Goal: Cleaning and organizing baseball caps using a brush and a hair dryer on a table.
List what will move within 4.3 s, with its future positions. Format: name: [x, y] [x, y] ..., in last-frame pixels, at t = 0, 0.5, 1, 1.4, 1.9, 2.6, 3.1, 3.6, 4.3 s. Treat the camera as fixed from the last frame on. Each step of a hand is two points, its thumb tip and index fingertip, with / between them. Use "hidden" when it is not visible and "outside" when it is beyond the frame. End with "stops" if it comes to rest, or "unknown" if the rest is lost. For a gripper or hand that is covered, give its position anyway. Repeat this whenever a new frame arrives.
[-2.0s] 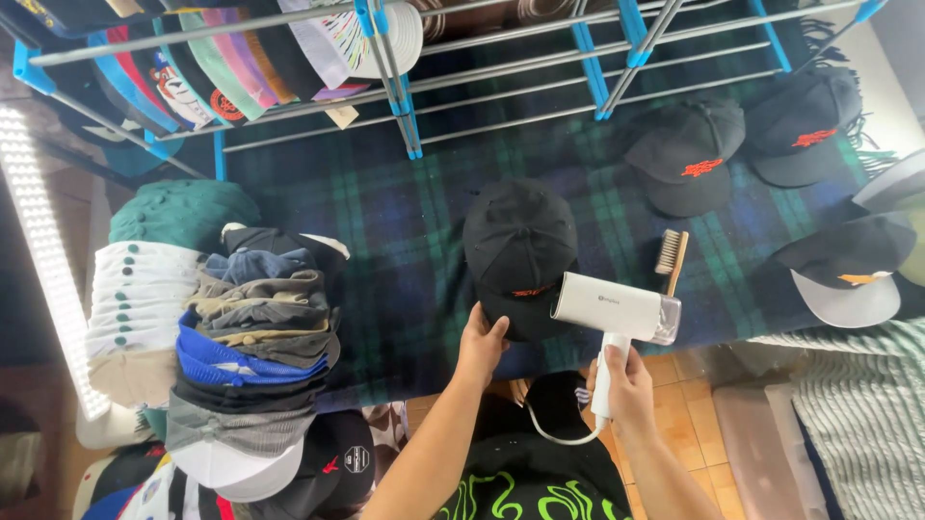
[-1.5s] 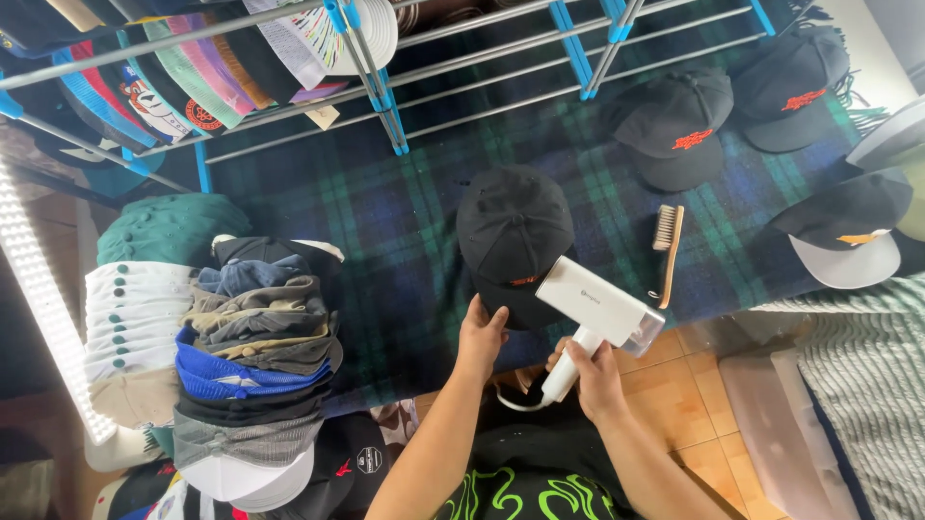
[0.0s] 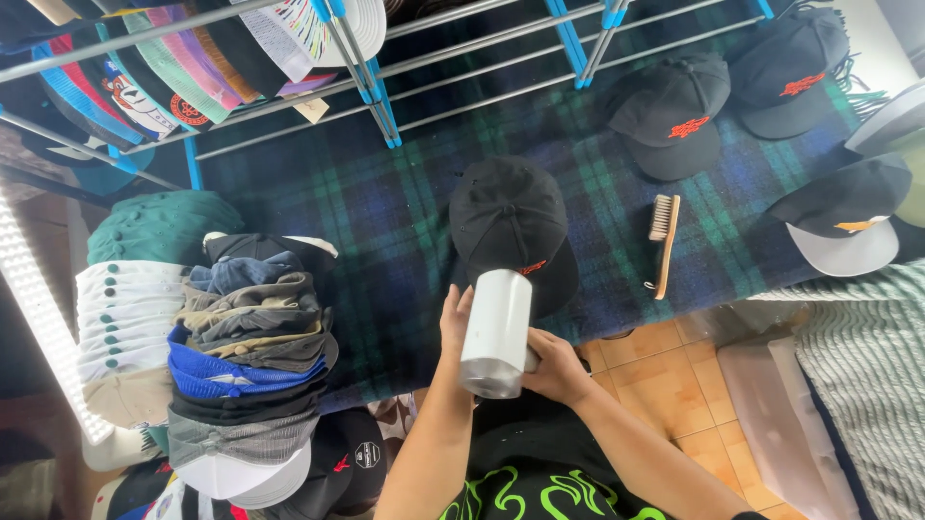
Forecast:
white handheld hair dryer / steamer: [499, 332] [461, 318] [456, 311] [464, 317] [519, 334] [515, 339] [559, 331] [594, 300] [623, 273]
left hand: [455, 284]/[483, 281] [436, 293]/[480, 285] [429, 300]/[477, 290] [417, 299]/[470, 282] [419, 307]/[473, 282] [468, 303]/[500, 311] [485, 289]/[487, 282] stops
right hand: [507, 379]/[511, 329] [480, 364]/[495, 334] [475, 358]/[490, 326] [482, 361]/[499, 331] [543, 382]/[543, 347] [523, 377]/[527, 370] [558, 359]/[557, 361] [584, 324]/[583, 335] [615, 292]/[601, 303]

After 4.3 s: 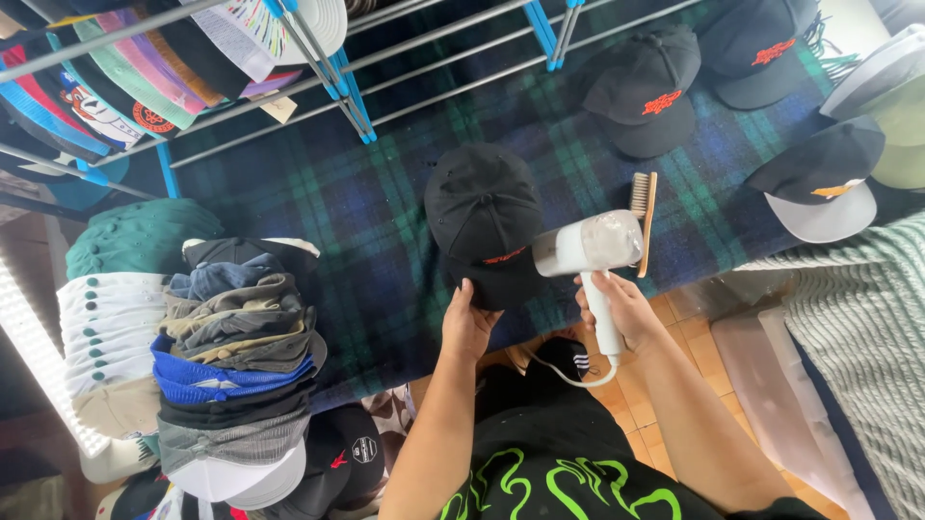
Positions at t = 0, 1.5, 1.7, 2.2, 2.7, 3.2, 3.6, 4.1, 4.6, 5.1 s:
white handheld hair dryer / steamer: [590, 250] [542, 140] [541, 143] [554, 134] stops
black cap with red logo: [484, 222] [490, 224] [489, 223] [485, 223] [498, 155] [600, 171] [717, 130] [812, 71] [777, 58] [772, 55]
left hand: [465, 279]/[473, 270] [458, 267]/[447, 258] [460, 267]/[445, 257] [444, 247]/[439, 241] [428, 193]/[427, 178] [550, 110]/[541, 112] [796, 124]/[729, 148] [832, 17]/[799, 12] outside [807, 3]/outside
right hand: [592, 271]/[580, 283] [536, 178]/[552, 168] [528, 187]/[546, 167] [525, 181]/[522, 178] [578, 147]/[569, 142] [660, 174]/[657, 152] [742, 139]/[747, 124] [861, 72]/[869, 62] [813, 101]/[818, 73] [798, 103]/[805, 69]

